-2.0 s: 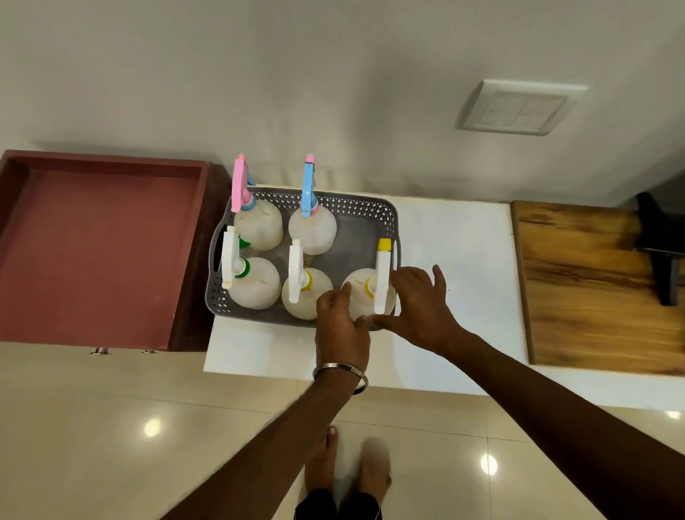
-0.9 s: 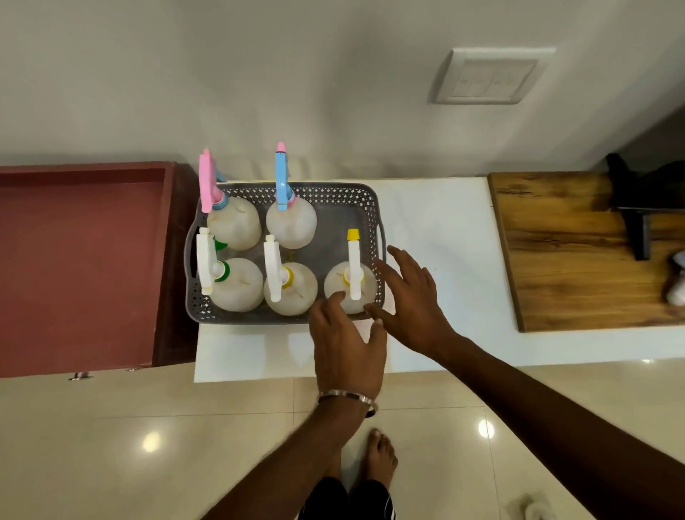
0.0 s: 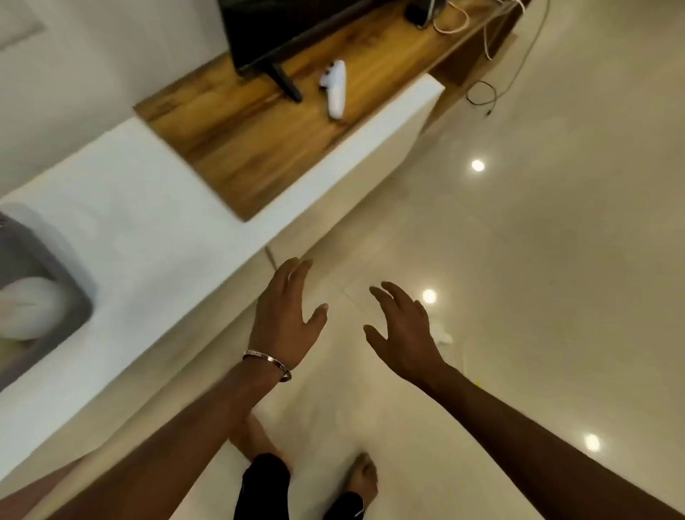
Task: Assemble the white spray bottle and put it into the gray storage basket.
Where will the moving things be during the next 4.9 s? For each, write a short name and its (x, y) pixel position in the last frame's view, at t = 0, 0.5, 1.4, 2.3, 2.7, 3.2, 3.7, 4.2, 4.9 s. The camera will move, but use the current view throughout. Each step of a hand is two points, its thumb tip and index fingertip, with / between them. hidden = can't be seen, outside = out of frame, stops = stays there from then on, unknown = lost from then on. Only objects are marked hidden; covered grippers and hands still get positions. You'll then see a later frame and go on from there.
white plastic bottle body: (442, 336) (442, 336) (439, 336) (459, 343) (463, 339) (473, 336) (478, 342) (479, 342) (507, 344)
spray head with yellow trigger and blue nozzle: (468, 393) (468, 393) (470, 386) (495, 366) (514, 360) (587, 339) (597, 317) (563, 316) (552, 315)
left hand: (324, 305)/(307, 261) (471, 340)/(470, 301) (437, 350)/(443, 325) (466, 363)/(458, 329) (471, 360)/(463, 326) (482, 359)/(475, 322) (485, 365)/(480, 327) (489, 366)/(482, 327) (526, 347)/(511, 329)
right hand: (367, 326)/(375, 288) (514, 396)/(526, 371) (469, 392)/(471, 387) (503, 361)/(517, 364) (522, 369)/(514, 356) (580, 345)/(572, 339) (588, 321)/(577, 316) (553, 322)/(543, 317) (544, 321)/(531, 312)

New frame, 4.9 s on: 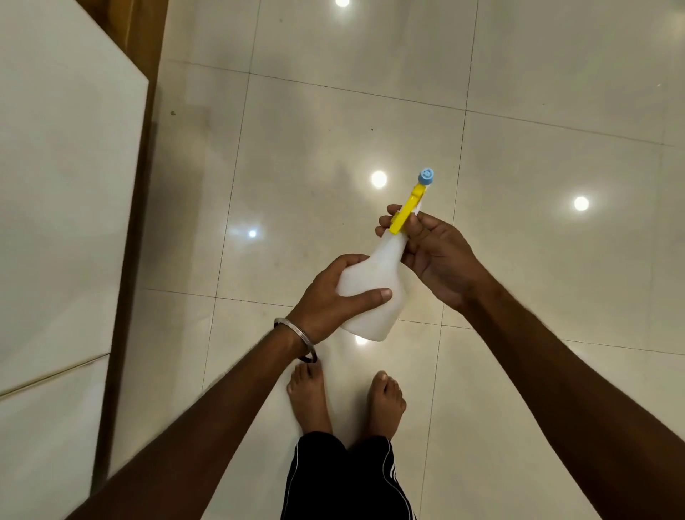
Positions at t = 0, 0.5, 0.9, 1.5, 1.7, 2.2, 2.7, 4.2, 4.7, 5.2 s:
white plastic bottle body: (374, 289) (387, 270) (392, 266) (387, 246) (378, 251) (379, 255) (379, 257) (247, 458) outside hidden
spray head with yellow trigger and blue nozzle: (415, 198) (410, 182) (437, 159) (466, 162) (456, 157) (450, 154) (444, 145) (85, 304) hidden hidden
left hand: (389, 292)/(372, 260) (419, 293)/(372, 242) (374, 260)/(375, 261) (380, 261)/(359, 240) (335, 239)/(372, 255) (341, 244)/(381, 264) (347, 254)/(364, 254) (262, 500)/(225, 379) outside unknown
right hand: (408, 216)/(389, 211) (402, 207)/(394, 207) (420, 189)/(407, 189) (438, 187)/(430, 187) (431, 186)/(420, 187) (429, 184)/(415, 183) (422, 179)/(407, 177) (287, 463)/(237, 343) outside unknown

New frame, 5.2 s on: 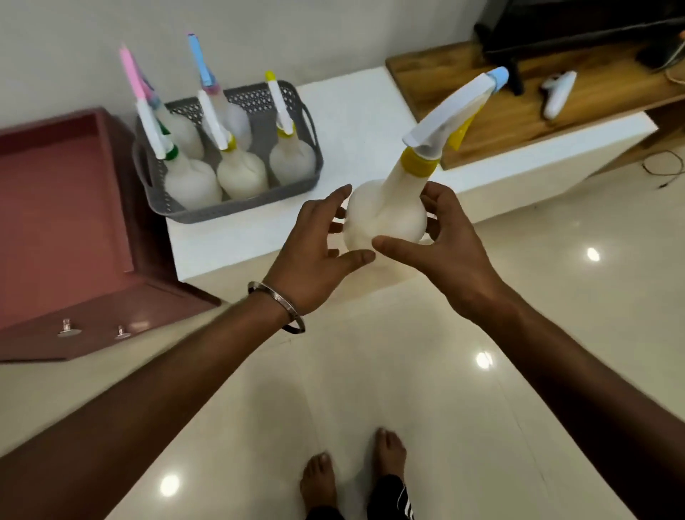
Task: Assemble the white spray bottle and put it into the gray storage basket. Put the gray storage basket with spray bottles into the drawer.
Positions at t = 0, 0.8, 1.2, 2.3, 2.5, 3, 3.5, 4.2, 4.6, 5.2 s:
white plastic bottle body: (386, 214) outside (264, 29) (284, 124) (283, 123) (276, 113) (272, 117) stops
spray head with yellow trigger and blue nozzle: (452, 116) outside outside (265, 81) (267, 81) (262, 63) (257, 50) stops
white drawer: (257, 273) (257, 273) (257, 273) (257, 273) (257, 273) (257, 273) (257, 273) (257, 273) (257, 273) (307, 263)
left hand: (375, 251)/(351, 183) outside (250, 6)/outside (286, 109)/(269, 95) (288, 109)/(271, 97) (272, 99)/(254, 86) (240, 85)/(214, 59) (241, 191)/(241, 190) (244, 268)/(270, 268) (258, 282)/(284, 277)
right hand: (375, 244)/(409, 188) outside (270, 8)/outside (284, 119)/(268, 89) (285, 120)/(270, 89) (298, 99)/(268, 66) (296, 90)/(269, 45) (342, 214)/(337, 179) (342, 260)/(340, 262) (356, 254)/(342, 264)

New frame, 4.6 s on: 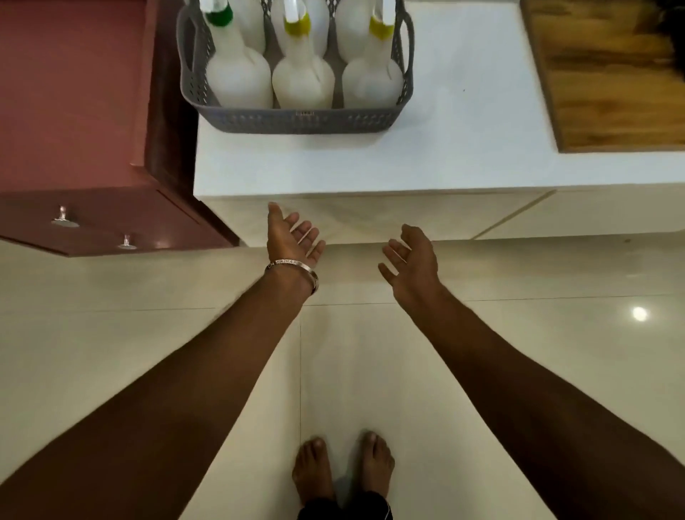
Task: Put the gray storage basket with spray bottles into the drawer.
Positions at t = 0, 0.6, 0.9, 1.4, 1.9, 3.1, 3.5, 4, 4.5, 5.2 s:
white drawer: (359, 219) (356, 211) (355, 207) (363, 218) (368, 269) (380, 303) stops
left hand: (275, 202)/(306, 213) (286, 230)/(314, 235) (287, 231)/(314, 222) (286, 266)/(314, 256) (287, 336)/(315, 317) (288, 390)/(322, 373) (277, 432)/(321, 404) (290, 385)/(296, 370) (179, 126)/(193, 153) outside/(161, 2)
right hand: (398, 228)/(392, 231) (405, 232)/(383, 239) (407, 231)/(377, 223) (412, 262)/(379, 257) (418, 326)/(382, 315) (421, 379)/(390, 369) (456, 414)/(412, 403) (475, 369)/(452, 358) (443, 145)/(433, 157) outside

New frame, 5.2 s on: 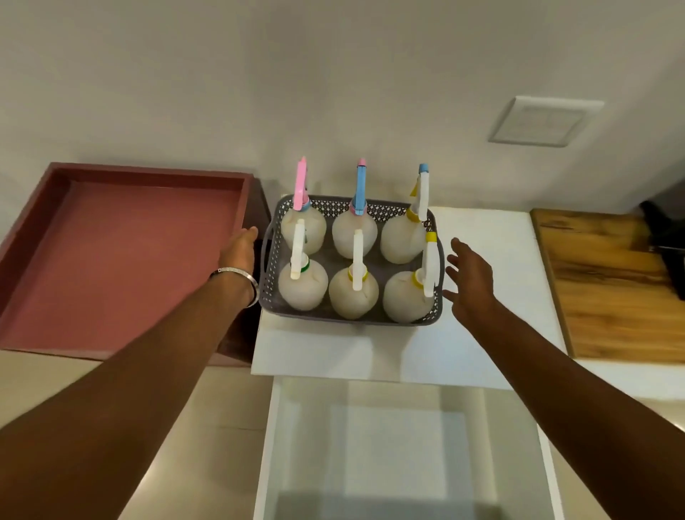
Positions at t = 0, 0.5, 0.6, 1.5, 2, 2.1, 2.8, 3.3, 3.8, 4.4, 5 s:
gray storage basket: (352, 262) (352, 263) (352, 262) (382, 352) (408, 479) (410, 489) (402, 473) (394, 460) (392, 453) (391, 451) (392, 458)
left hand: (257, 229)/(255, 232) (271, 252)/(280, 247) (267, 251)/(276, 246) (267, 345)/(281, 332) (288, 466)/(299, 446) (292, 479)/(304, 459) (314, 472)/(318, 457) (318, 458)/(324, 448) (319, 448)/(324, 441) (321, 445)/(324, 438) (322, 484)/(310, 455)
right hand: (452, 242)/(448, 248) (435, 254)/(427, 261) (435, 250)/(426, 258) (501, 365)/(493, 371) (542, 512)/outside outside (498, 486)/(487, 478) (471, 464)/(467, 465) (465, 453)/(460, 451) (461, 453)/(457, 453) (509, 511)/(499, 516)

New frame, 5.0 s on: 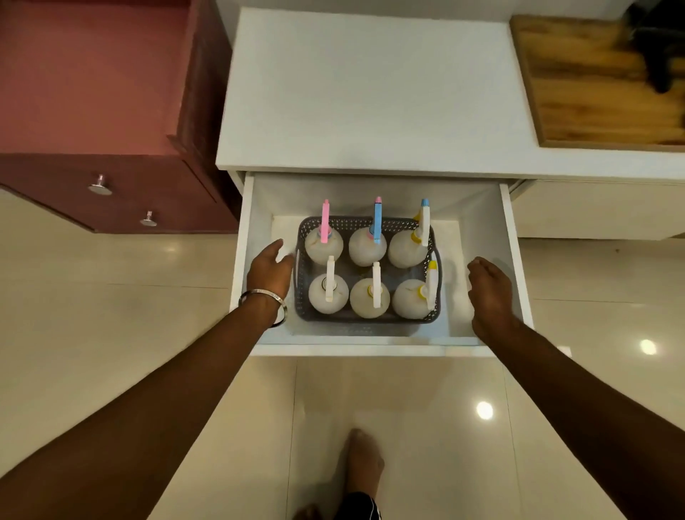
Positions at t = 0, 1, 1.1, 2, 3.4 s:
white drawer: (377, 284) (378, 304) (378, 301) (377, 228) (371, 188)
left hand: (293, 255)/(281, 240) (294, 348)/(327, 354) (294, 342)/(326, 352) (302, 211)/(327, 246) (306, 129)/(341, 161)
right hand: (472, 266)/(462, 269) (460, 354)/(418, 357) (463, 349)/(418, 353) (446, 225)/(412, 250) (433, 150)/(402, 179)

